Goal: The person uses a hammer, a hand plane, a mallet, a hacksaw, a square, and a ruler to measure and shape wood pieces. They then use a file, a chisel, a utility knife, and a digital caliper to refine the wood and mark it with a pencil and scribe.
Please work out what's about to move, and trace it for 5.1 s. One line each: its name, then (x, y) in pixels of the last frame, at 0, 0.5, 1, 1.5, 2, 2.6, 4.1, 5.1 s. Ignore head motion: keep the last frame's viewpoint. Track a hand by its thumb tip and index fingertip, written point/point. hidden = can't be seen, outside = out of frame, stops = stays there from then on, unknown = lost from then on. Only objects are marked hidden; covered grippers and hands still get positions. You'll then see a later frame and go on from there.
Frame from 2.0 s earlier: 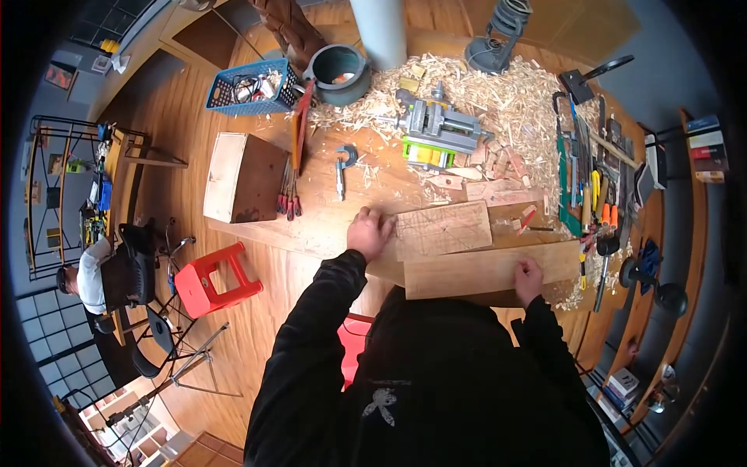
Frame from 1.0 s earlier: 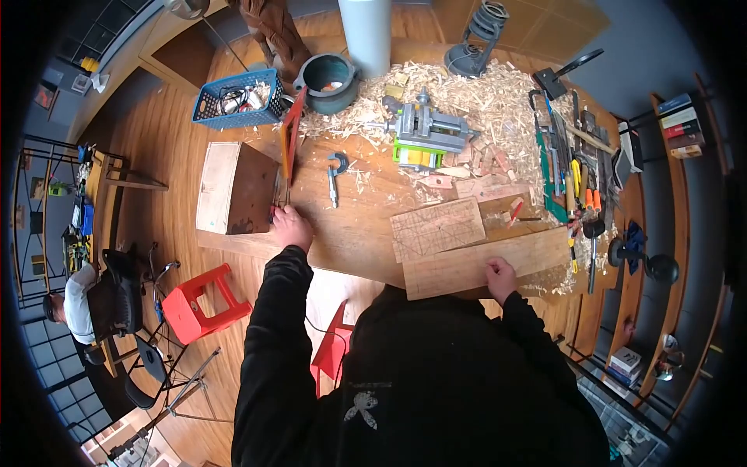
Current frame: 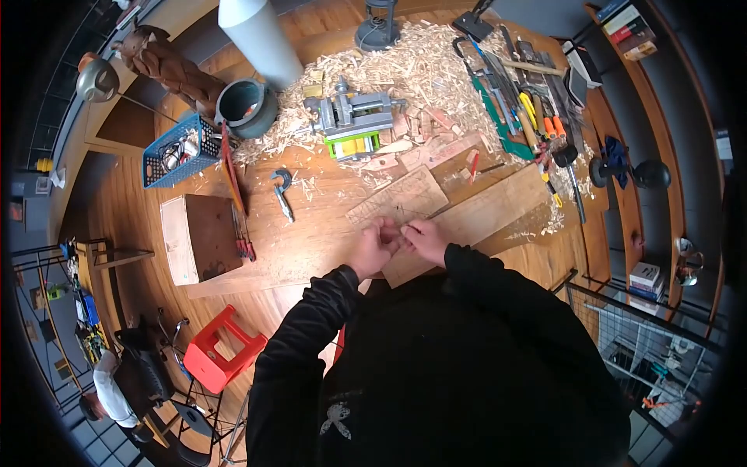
thin red-handled needle file: (398, 226) (408, 220) (409, 217) (415, 229) (415, 220) (525, 201) hidden hidden
slim red-handled needle file: hidden hidden hidden hidden hidden hidden (239, 234) (408, 216)
left hand: (396, 244)/(388, 225) (375, 240)/(356, 205) (375, 237)/(364, 221) (377, 237)/(366, 225) (379, 237)/(370, 226) (373, 230)/(360, 212) (261, 244)/(250, 241) (375, 230)/(358, 196)
right hand: (402, 228)/(403, 238) (408, 226)/(413, 229) (408, 221)/(413, 223) (414, 231)/(419, 232) (416, 225)/(420, 225) (522, 199)/(519, 204) (489, 209)/(489, 210) (417, 234)/(419, 232)

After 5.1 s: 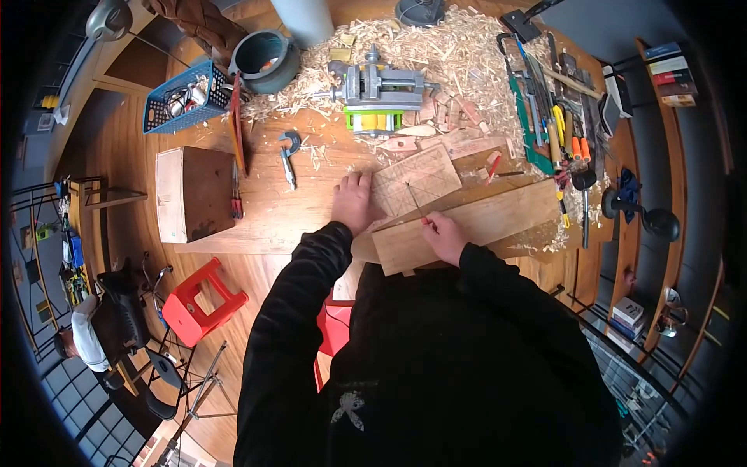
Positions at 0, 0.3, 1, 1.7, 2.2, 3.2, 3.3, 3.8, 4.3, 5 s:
short wooden board with pencil markings: (414, 183) (413, 184) (416, 189) (417, 194) (420, 195) (417, 200) (416, 198) (415, 194) (414, 189) (420, 189)
slim red-handled needle file: (418, 207) (423, 204) (422, 214) (423, 221) (428, 233) (432, 239) (431, 231) (428, 234) (426, 226) (433, 234)
left hand: (381, 214)/(369, 175) (380, 215)/(367, 177) (380, 214)/(376, 194) (384, 218)/(379, 202) (388, 220)/(382, 205) (388, 226)/(384, 213) (388, 227)/(385, 213) (379, 218)/(377, 209) stops
right hand: (424, 227)/(426, 226) (429, 225)/(431, 225) (424, 226)/(426, 225) (423, 231)/(424, 231) (427, 241)/(426, 241) (431, 248)/(430, 249) (430, 244)/(430, 245) (428, 242)/(427, 246) (428, 235)/(428, 236) (433, 240)/(434, 238)

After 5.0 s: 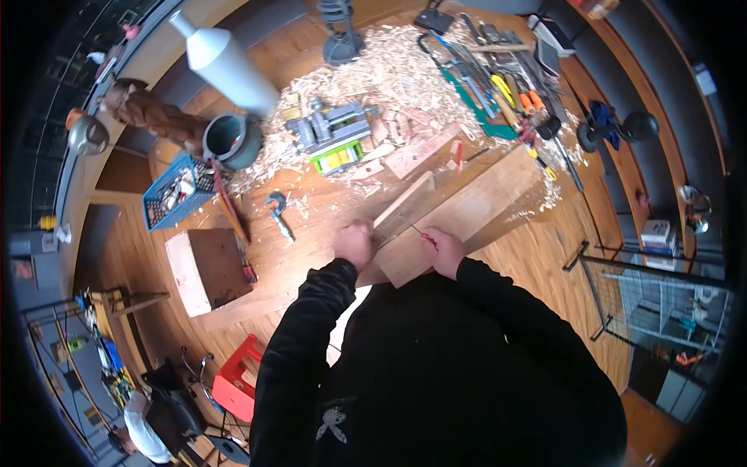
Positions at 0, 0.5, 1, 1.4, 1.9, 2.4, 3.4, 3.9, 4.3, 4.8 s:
short wooden board with pencil markings: (404, 203) (407, 205) (409, 203) (408, 204) (405, 204) (400, 205) (397, 208) (382, 200) stops
slim red-handled needle file: (421, 233) (414, 229) (415, 229) (417, 228) (415, 230) (416, 235) (441, 229) (447, 224) (445, 224) (490, 189)
left hand: (373, 237)/(368, 232) (369, 237)/(368, 233) (370, 237)/(369, 234) (372, 238)/(371, 233) (374, 241)/(369, 236) (371, 237)/(366, 235) (376, 215)/(370, 222) (347, 204)/(334, 208) (267, 258)/(257, 259) (260, 266)/(249, 265)
right hand: (423, 239)/(424, 238) (417, 237)/(415, 231) (417, 236)/(419, 235) (418, 234)/(418, 233) (419, 235)/(422, 236) (418, 241)/(423, 241) (454, 236)/(451, 231) (459, 230)/(458, 227) (452, 229)/(452, 225) (486, 191)/(486, 188)

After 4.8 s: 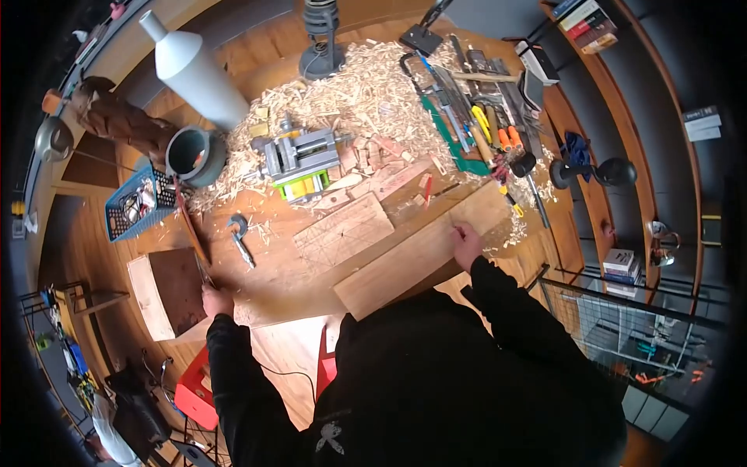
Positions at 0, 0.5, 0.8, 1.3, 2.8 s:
slim red-handled needle file: (456, 228) (499, 183) (498, 170) hidden hidden
flat red-handled needle file: (207, 279) (217, 280) (241, 272) (306, 255) (359, 250)
left hand: (220, 288)/(210, 286) (236, 289)/(221, 284) (257, 284)/(244, 278) (321, 263)/(307, 250) (321, 269)/(303, 231)
right hand: (452, 230)/(452, 226) (500, 180)/(499, 185) (503, 165)/(504, 168) (445, 219)/(443, 218) (366, 262)/(368, 259)

